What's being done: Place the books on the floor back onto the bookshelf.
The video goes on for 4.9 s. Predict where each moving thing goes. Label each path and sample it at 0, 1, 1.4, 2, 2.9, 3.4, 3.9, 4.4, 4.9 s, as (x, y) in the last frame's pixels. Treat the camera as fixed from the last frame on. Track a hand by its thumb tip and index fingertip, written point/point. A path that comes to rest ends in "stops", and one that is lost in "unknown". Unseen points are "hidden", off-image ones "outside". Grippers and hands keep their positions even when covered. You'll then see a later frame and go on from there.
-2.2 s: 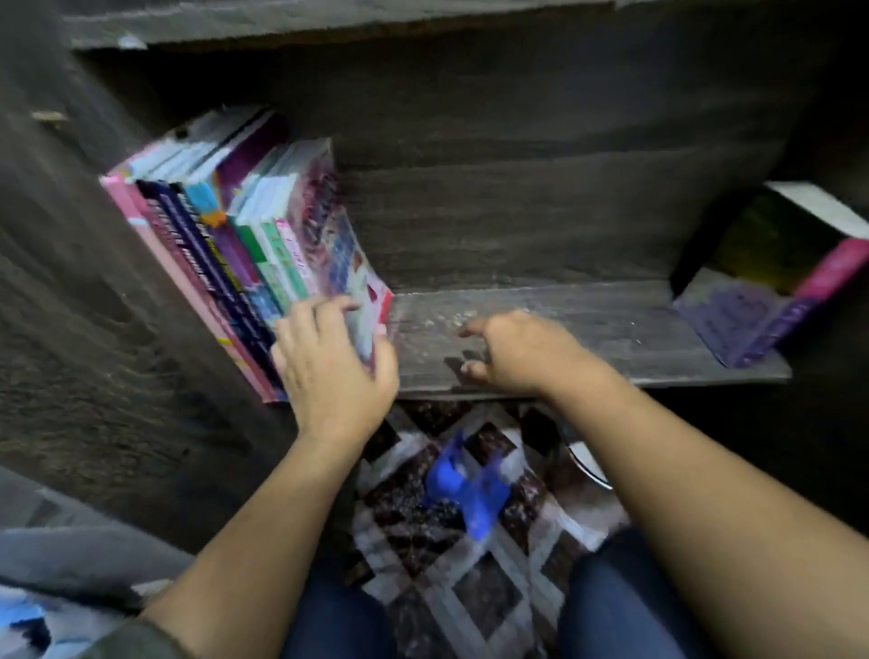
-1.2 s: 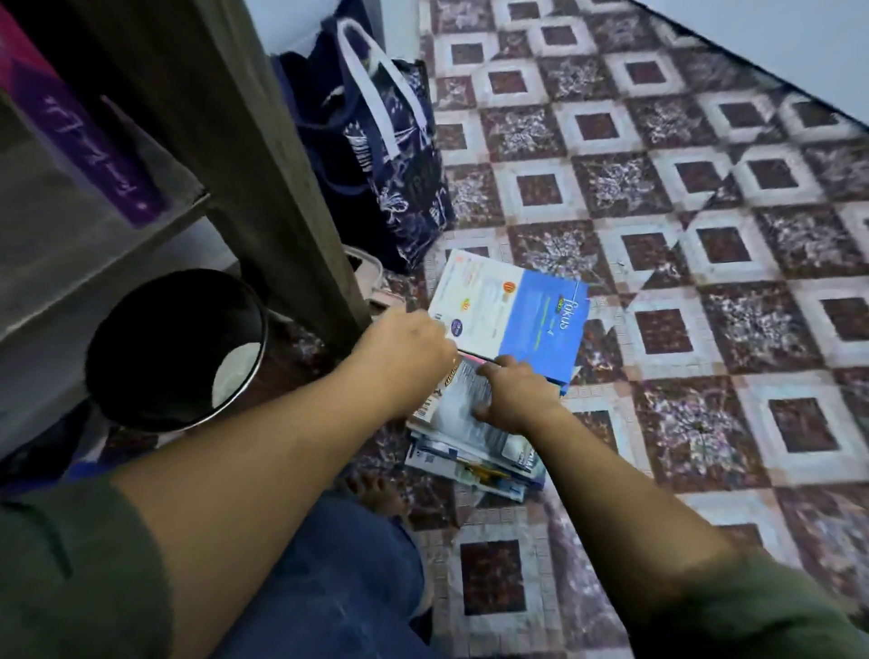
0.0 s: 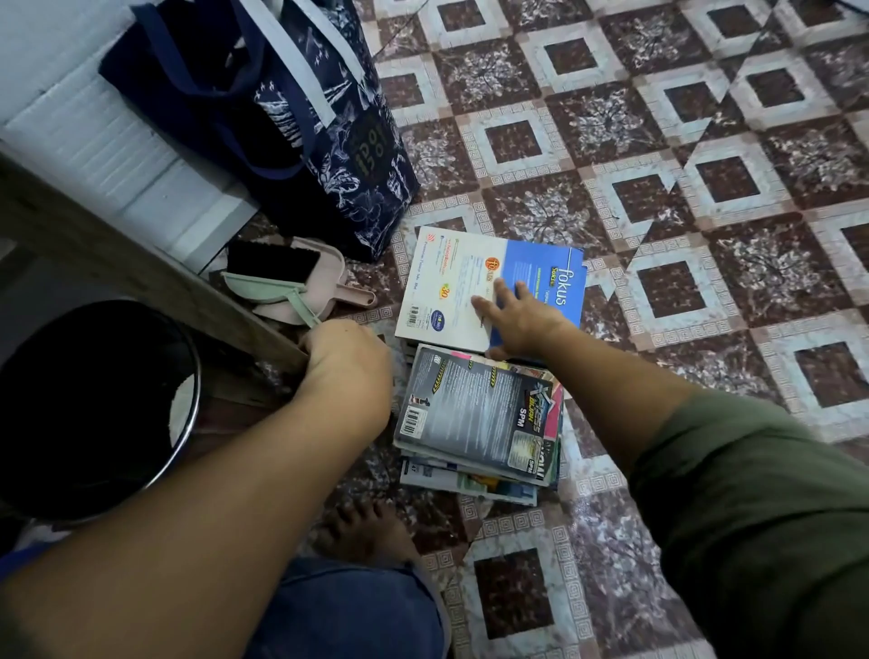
blue and white Fokus Kimia book: (492, 289) (495, 286) (493, 285) (482, 236) (596, 330) hidden hidden hidden hidden
blue and white Fokus Biologi book: hidden hidden hidden (473, 254) (574, 347) hidden hidden outside outside
blue and white Fokus Kimia book: hidden hidden hidden (469, 271) (583, 395) hidden hidden outside outside
left hand: (359, 363)/(362, 350) (368, 358)/(363, 341) (365, 358)/(366, 344) (357, 358)/(360, 350) (478, 373)/(517, 230) unknown
right hand: (484, 350)/(478, 290) (499, 340)/(474, 276) (503, 330)/(472, 277) (495, 280)/(503, 255) (540, 363)/(571, 297) outside unknown

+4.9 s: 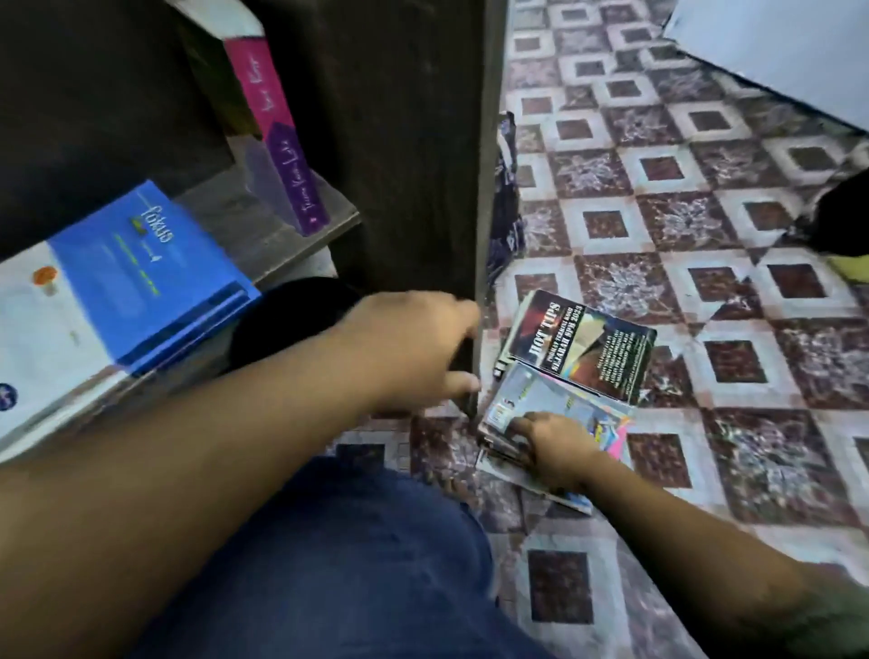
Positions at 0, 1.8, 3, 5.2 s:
black Hot Tips book: (581, 345) (583, 339) (586, 328) outside
orange book with pale back page: hidden (531, 370) (562, 367) (26, 331)
Ekonomi Malaysia book: hidden hidden (556, 373) (40, 345)
left hand: (481, 373)/(474, 321) (486, 345)/(487, 343) (486, 347)/(493, 344) outside
right hand: (515, 445)/(510, 431) (575, 382)/(559, 343) (570, 361)/(560, 334) (127, 272)/(53, 261)

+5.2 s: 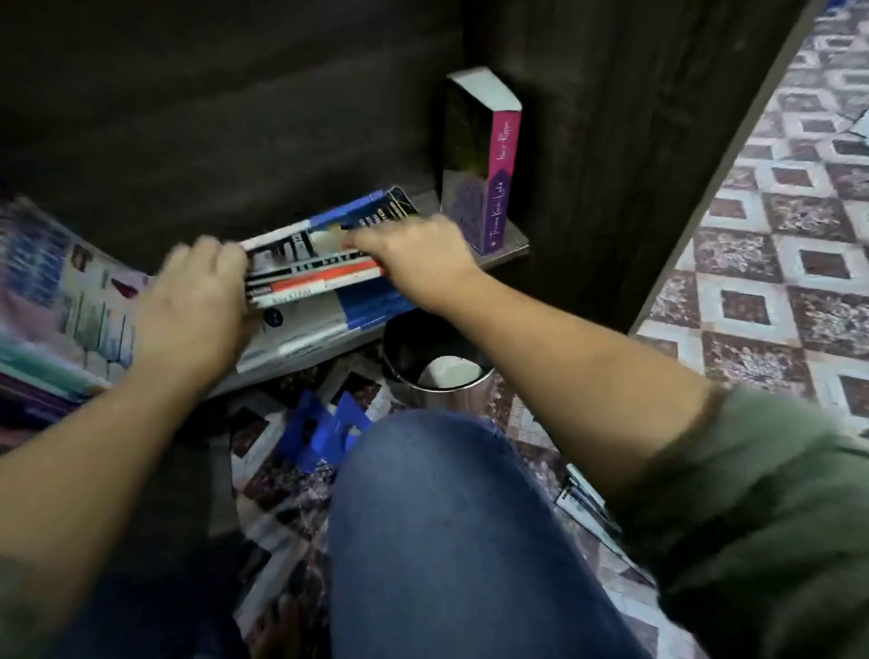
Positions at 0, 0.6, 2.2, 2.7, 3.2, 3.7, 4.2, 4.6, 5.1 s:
black Hot Tips book: (319, 245) (325, 249) hidden hidden hidden (358, 257) stops
orange book with pale back page: (319, 277) (384, 294) hidden hidden hidden (358, 310) stops
Ekonomi Malaysia book: (323, 288) (393, 297) hidden hidden hidden hidden hidden hidden hidden
blue and white Fokus Fizik book: (678, 414) (678, 414) hidden hidden (704, 391) (746, 419) (453, 190) (319, 245) (318, 240)
left hand: (242, 308)/(222, 278) (359, 330)/(312, 266) unknown
right hand: (385, 253)/(344, 236) (438, 337)/(431, 302) unknown

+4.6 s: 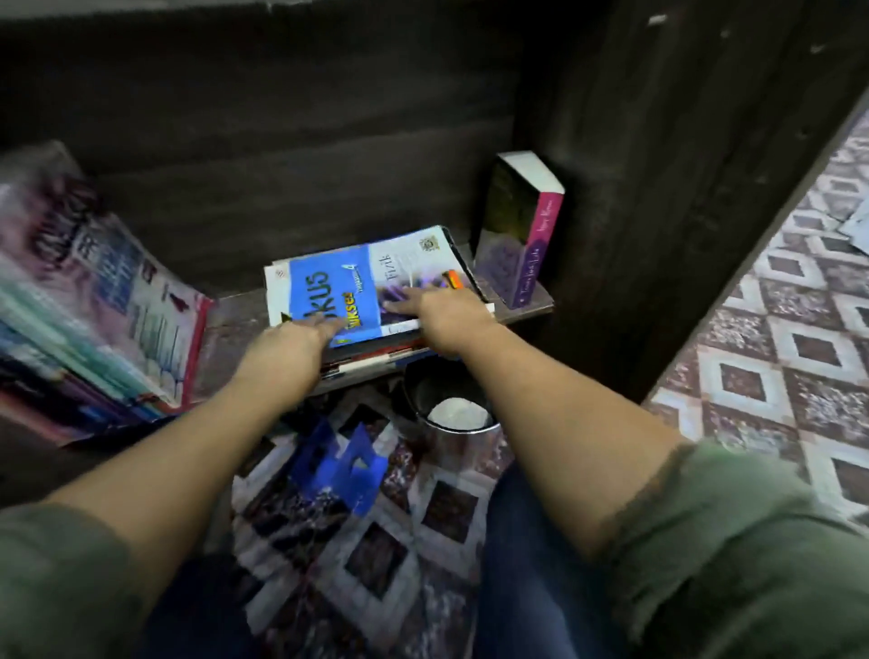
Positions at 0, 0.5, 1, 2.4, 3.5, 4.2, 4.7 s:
black Hot Tips book: (373, 348) (373, 348) (373, 348) (412, 287) (398, 277) (101, 234) (107, 283)
blue and white Fokus Fizik book: (373, 285) (368, 279) (363, 277) (41, 301) stops
left hand: (310, 347)/(345, 312) (344, 352)/(337, 300) (3, 251)/outside outside (16, 303)/outside outside outside
right hand: (424, 315)/(383, 305) (404, 329)/(384, 289) (341, 316)/(323, 298) (296, 365)/(283, 317) (329, 301)/(313, 284) (85, 239)/(88, 200) (236, 343)/(224, 315)

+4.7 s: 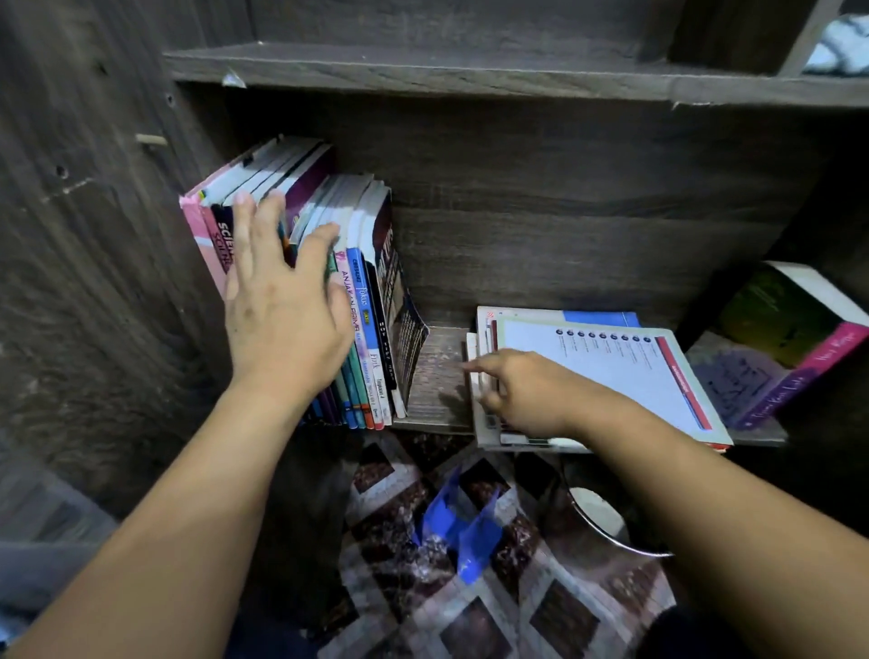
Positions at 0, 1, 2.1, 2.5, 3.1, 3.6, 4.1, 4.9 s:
orange book with pale back page: (611, 378) (593, 379) (578, 347) (522, 324) (421, 290) (399, 292) (397, 310) (397, 310)
Ekonomi Malaysia book: hidden (590, 391) (590, 391) (590, 391) (590, 391) (590, 391) (596, 390) (522, 298)
left hand: (331, 276)/(324, 231) (347, 286)/(328, 234) (348, 285)/(329, 233) (350, 284)/(330, 235) (335, 300)/(328, 237) (347, 298)/(328, 236) (363, 289)/(329, 237) (354, 284)/(332, 235)
right hand: (473, 387)/(459, 355) (608, 454)/(603, 367) (679, 372)/(657, 344) (573, 320)/(568, 259) (388, 385)/(426, 303) (398, 371)/(400, 305) (498, 431)/(494, 369) (532, 313)/(527, 281)

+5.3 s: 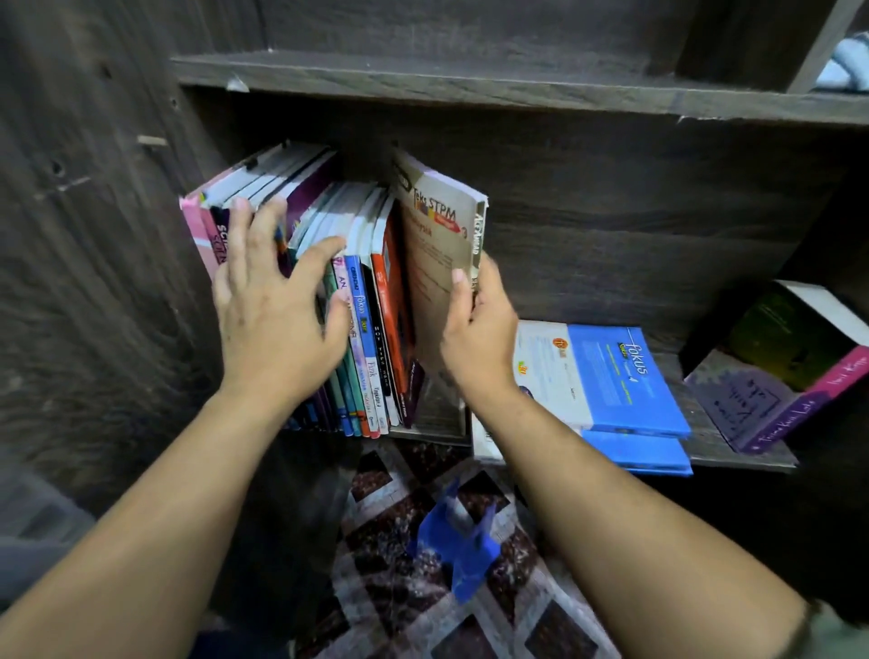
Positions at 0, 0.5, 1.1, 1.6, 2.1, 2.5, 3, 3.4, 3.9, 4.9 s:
blue and white Fokus Kimia book: (577, 376) (577, 376) (577, 376) (585, 371) (543, 348) (453, 319) (402, 316) (413, 318) stops
blue and white Fokus Biologi book: (611, 451) (611, 451) (611, 451) (611, 451) (611, 451) (611, 451) (611, 451) (611, 451) (561, 405) (525, 357)
Ekonomi Malaysia book: (441, 265) (405, 313) stops
left hand: (337, 292)/(331, 242) (356, 277)/(333, 243) (398, 286)/(329, 242) (383, 304)/(327, 240) (374, 301)/(329, 241) (368, 310)/(331, 245) (352, 321)/(330, 240) (353, 320)/(330, 242) (361, 322)/(329, 242) (363, 323)/(331, 240)
right hand: (463, 272)/(463, 242) (445, 363)/(432, 328) (545, 440)/(549, 377) (600, 439)/(583, 392) (624, 325)/(609, 304) (475, 301)/(448, 275) (407, 392)/(421, 319) (434, 411)/(430, 350) (576, 477)/(563, 391) (609, 346)/(592, 326)

